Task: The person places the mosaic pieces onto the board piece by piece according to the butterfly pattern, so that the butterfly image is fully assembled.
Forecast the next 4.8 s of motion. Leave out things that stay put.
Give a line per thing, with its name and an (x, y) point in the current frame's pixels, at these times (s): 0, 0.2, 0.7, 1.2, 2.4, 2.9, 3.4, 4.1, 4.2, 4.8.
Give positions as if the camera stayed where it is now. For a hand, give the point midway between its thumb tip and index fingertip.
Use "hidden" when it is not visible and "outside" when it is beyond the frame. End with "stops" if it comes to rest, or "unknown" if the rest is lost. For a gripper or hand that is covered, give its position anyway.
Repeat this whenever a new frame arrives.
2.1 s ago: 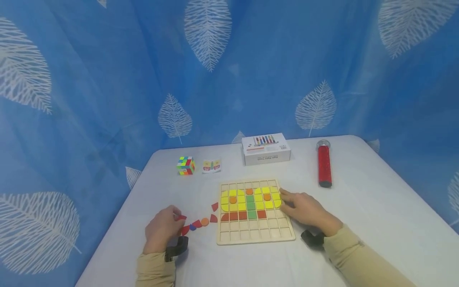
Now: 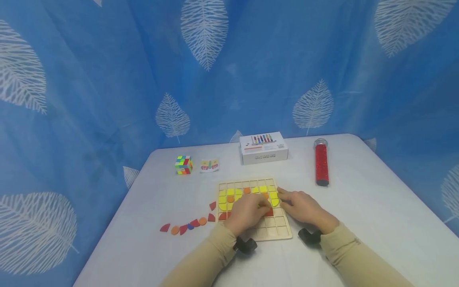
red quarter-circle tile: (213, 206) (213, 206) (213, 204) (213, 203) (278, 209) stops
red quarter-circle tile: (165, 228) (165, 228) (165, 228) (165, 228) (165, 228) (165, 228) (166, 227) (167, 226) (168, 225) (173, 222)
left hand: (272, 211) (273, 213) (236, 197) (213, 208) (280, 208) (280, 211) (212, 190) (169, 228) (169, 228) (177, 226)

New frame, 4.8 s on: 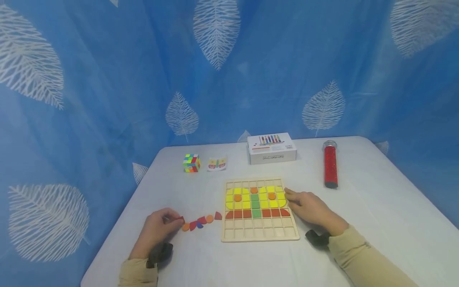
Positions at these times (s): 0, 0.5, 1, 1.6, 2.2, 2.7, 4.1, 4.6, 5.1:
red quarter-circle tile: (180, 219) (226, 222) (228, 224) stops
orange round tile: (209, 218) hidden hidden hidden (212, 217) (236, 224) stops
red quarter-circle tile: (218, 216) (218, 216) (218, 216) (218, 216) (218, 216) hidden (222, 215) (249, 219) (248, 221)
left hand: (184, 223) (226, 223) (231, 228) (227, 225) (213, 220) (239, 229) (228, 215) (255, 221) (253, 222)

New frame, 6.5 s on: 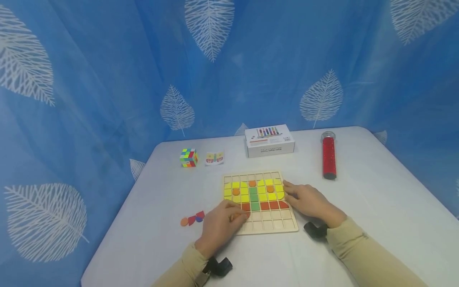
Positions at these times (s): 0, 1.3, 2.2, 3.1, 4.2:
blue round tile: (199, 219) hidden (258, 215) stops
left hand: (245, 215) (227, 222) (259, 217) (201, 213) (242, 204)

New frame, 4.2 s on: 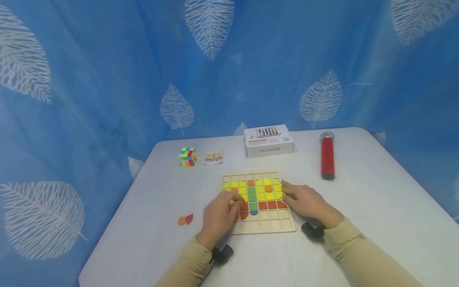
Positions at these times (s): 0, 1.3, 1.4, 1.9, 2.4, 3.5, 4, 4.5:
orange round tile: (181, 221) hidden hidden (182, 221) (182, 211) (273, 218) stops
left hand: (240, 203) (206, 207) (199, 209) (185, 223) (186, 216) (277, 222) (276, 223) (194, 219)

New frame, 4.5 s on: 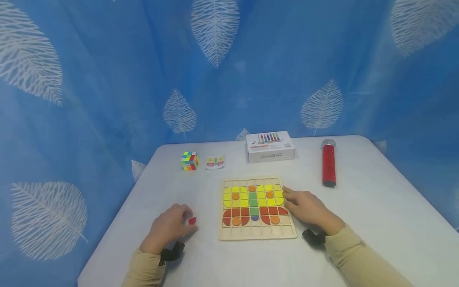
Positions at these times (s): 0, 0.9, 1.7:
red quarter-circle tile: (192, 221) (284, 220) (286, 220)
left hand: (196, 223) (283, 224) (289, 240)

